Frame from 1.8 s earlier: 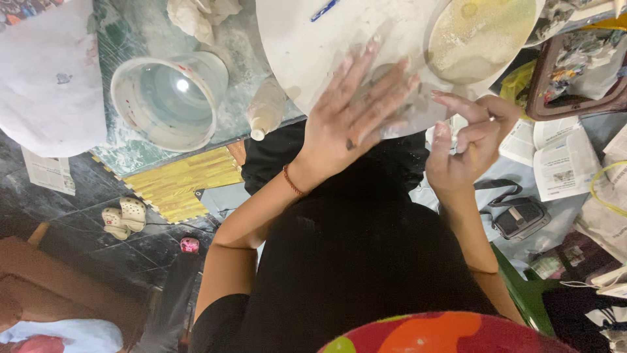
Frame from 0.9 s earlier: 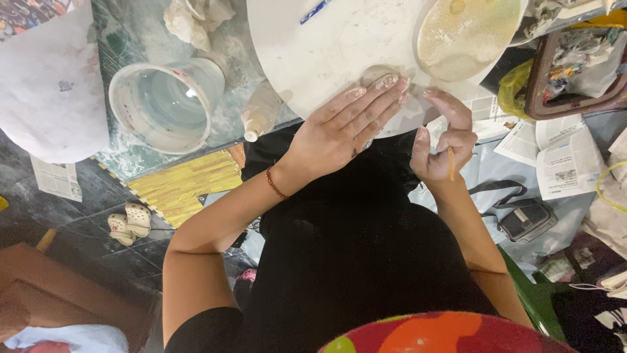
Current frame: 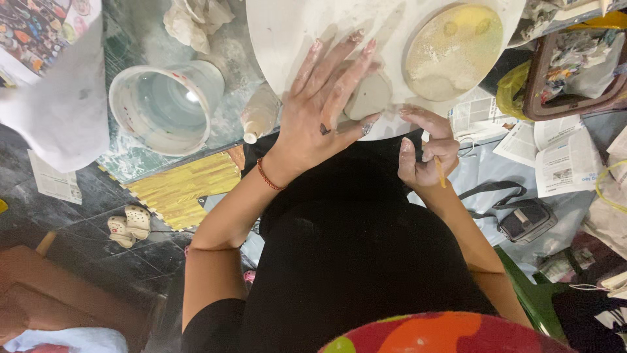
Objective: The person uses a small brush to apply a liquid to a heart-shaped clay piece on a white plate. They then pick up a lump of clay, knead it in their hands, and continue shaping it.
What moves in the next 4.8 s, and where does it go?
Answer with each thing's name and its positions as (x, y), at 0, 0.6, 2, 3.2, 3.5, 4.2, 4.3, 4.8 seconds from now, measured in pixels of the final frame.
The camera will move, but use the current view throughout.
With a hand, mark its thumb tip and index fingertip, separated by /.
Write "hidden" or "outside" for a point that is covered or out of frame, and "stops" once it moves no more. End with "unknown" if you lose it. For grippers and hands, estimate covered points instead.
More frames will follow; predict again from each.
yellow sculpting tool: (439, 167) (436, 166) (426, 170) (451, 139) (424, 146) stops
heart-shaped clay piece: (368, 95) (368, 94) (358, 93) (354, 89) (360, 92) (364, 97) (367, 100) (361, 93)
left hand: (375, 118)/(369, 56) (379, 109)/(372, 48) (374, 112)/(370, 68) (350, 118)/(324, 39) (357, 120)/(338, 37) (379, 113)/(377, 56) (380, 112)/(388, 60) (353, 122)/(320, 50)
right hand: (403, 135)/(428, 145) (400, 137)/(425, 147) (387, 148)/(413, 151) (433, 141)/(422, 140) (410, 144)/(406, 141) (406, 142)/(401, 140) (405, 143)/(400, 139) (409, 139)/(404, 136)

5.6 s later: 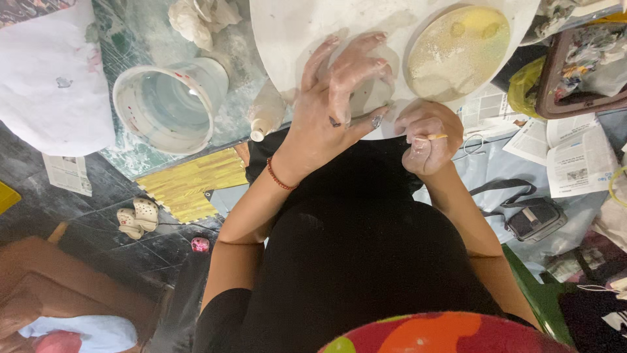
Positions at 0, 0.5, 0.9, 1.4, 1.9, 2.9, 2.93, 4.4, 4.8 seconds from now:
yellow sculpting tool: (433, 137) (439, 137) (464, 118) (466, 117) (471, 109) (490, 101) (492, 97) (273, 95) (470, 117)
heart-shaped clay piece: (370, 92) (370, 91) (374, 88) (376, 88) (382, 90) (403, 92) (404, 92) hidden (430, 74)
large round white plate: (392, 25) (390, 24) (387, 21) (389, 21) (393, 24) (409, 6) stops
left hand: (388, 110)/(378, 61) (382, 118)/(359, 45) (370, 115)/(347, 50) (375, 113)/(332, 48) (374, 118)/(341, 40) (391, 127)/(405, 63) (393, 127)/(409, 62) (438, 111)/(456, 50) (426, 133)/(427, 47)
right hand: (418, 132)/(413, 131) (424, 135)/(417, 125) (451, 121)/(440, 105) (455, 120)/(445, 101) (464, 110)/(457, 95) (496, 94)/(488, 98) (498, 89)/(490, 95) (267, 114)/(261, 97) (459, 119)/(483, 113)

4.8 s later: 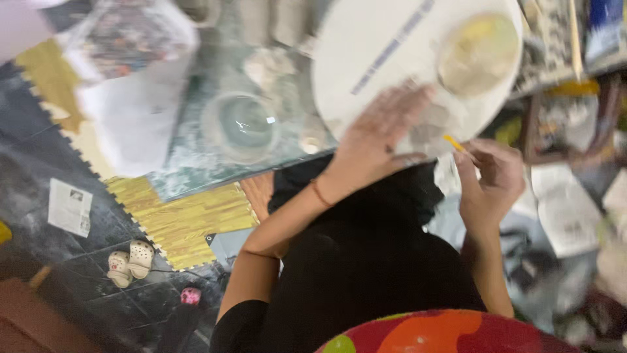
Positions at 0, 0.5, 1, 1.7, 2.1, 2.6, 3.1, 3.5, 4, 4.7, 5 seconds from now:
yellow sculpting tool: (464, 152) (433, 159) (433, 154) (437, 153) (445, 152) (460, 138) (472, 125) (508, 123) (391, 112) (384, 123) (384, 122)
left hand: (431, 162)/(432, 94) (426, 150)/(425, 86) (422, 154)/(426, 92) (425, 160)/(418, 86) (420, 161)/(419, 88) (418, 161)/(421, 91) (419, 164)/(420, 92) (399, 166)/(387, 96) (386, 164)/(363, 84) (388, 160)/(346, 79) (389, 162)/(351, 78)
right hand: (456, 154)/(474, 149) (433, 161)/(443, 159) (429, 151)/(439, 153) (434, 151)/(443, 154) (439, 150)/(453, 154) (452, 146)/(473, 141) (470, 133)/(492, 118) (493, 130)/(512, 118) (390, 112)/(388, 108) (390, 98)/(397, 95) (399, 96)/(405, 94)

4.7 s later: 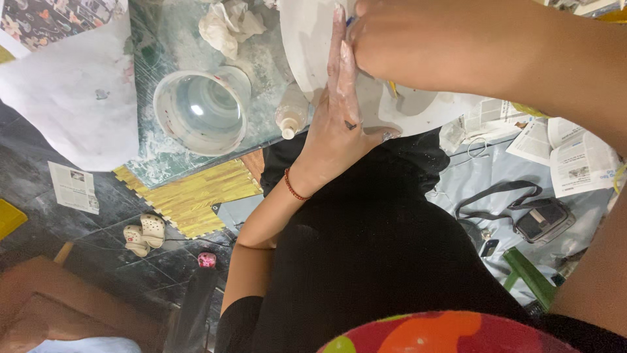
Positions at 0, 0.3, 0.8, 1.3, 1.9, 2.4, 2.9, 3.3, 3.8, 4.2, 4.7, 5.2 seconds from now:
yellow sculpting tool: (392, 84) (391, 81) (394, 69) (389, 54) (377, 77) (379, 66) (379, 60) (390, 45) (404, 42) (440, 28) (422, 41) (445, 54)
left hand: (399, 126)/(342, 44) (400, 129)/(349, 42) (402, 129)/(351, 45) (403, 131)/(358, 41) (402, 131)/(356, 41) (402, 131)/(358, 41) (403, 131)/(359, 42) (403, 129)/(359, 42) (404, 126)/(362, 45) (405, 129)/(364, 47) stops
right hand: (397, 51)/(406, 46) (408, 46)/(416, 42) (407, 49)/(418, 47) (401, 49)/(397, 32) (381, 79)/(392, 59) (379, 54)/(378, 43) (377, 53)/(382, 33) (402, 34)/(411, 28) (432, 19)/(436, 27) (473, 18)/(462, 28) (436, 20)/(437, 25) (454, 47)/(462, 47)

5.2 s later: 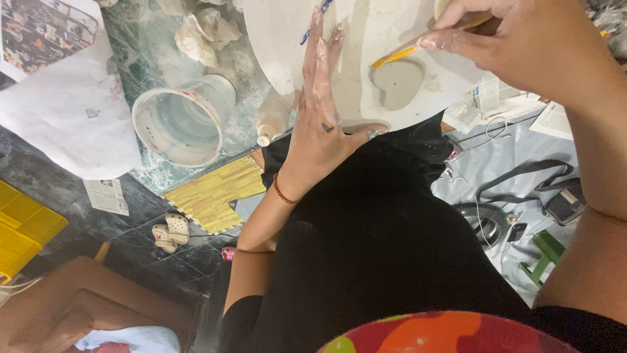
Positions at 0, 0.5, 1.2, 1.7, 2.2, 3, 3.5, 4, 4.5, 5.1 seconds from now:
yellow sculpting tool: (419, 46) (432, 50) (483, 64) (481, 101) (482, 109) (449, 50) (435, 62) (492, 74) (443, 139) (433, 117)
large round white plate: (380, 24) (380, 24) (384, 15) (389, 14) (385, 20) (378, 27) (375, 18) stops
left hand: (387, 127)/(323, 50) (386, 129)/(326, 52) (387, 128)/(330, 40) (389, 126)/(329, 40) (393, 139)/(341, 47) (391, 140)/(341, 45) (395, 142)/(337, 47) (386, 127)/(361, 56) (387, 131)/(358, 52) (393, 136)/(358, 48)
right hand: (426, 39)/(438, 37) (445, 45)/(453, 39) (500, 62)/(494, 63) (482, 105)/(483, 100) (480, 118)/(484, 107) (467, 51)/(457, 38) (470, 53)/(441, 37) (513, 83)/(521, 68) (430, 138)/(443, 133) (430, 116)/(441, 118)

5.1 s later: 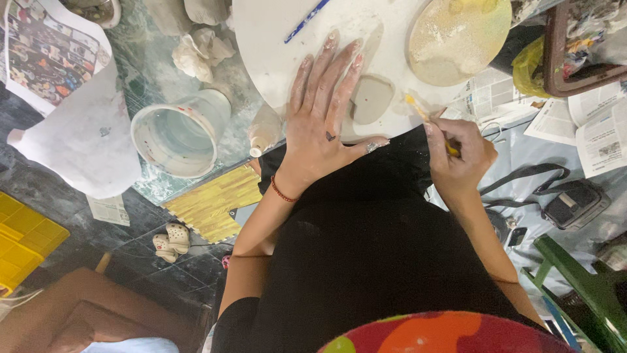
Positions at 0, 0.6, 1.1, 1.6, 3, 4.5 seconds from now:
yellow sculpting tool: (431, 124) (416, 119) (413, 127) (405, 137) (415, 145) (415, 145)
heart-shaped clay piece: (371, 99) (371, 99) (371, 99) (363, 108) (324, 18) (324, 18)
left hand: (392, 142)/(358, 59) (396, 138)/(357, 61) (395, 137)/(351, 59) (361, 127)/(362, 68) (280, 48)/outside (197, 7)/outside
right hand: (429, 122)/(439, 124) (413, 118)/(423, 121) (401, 119)/(412, 122) (390, 129)/(403, 129) outside outside

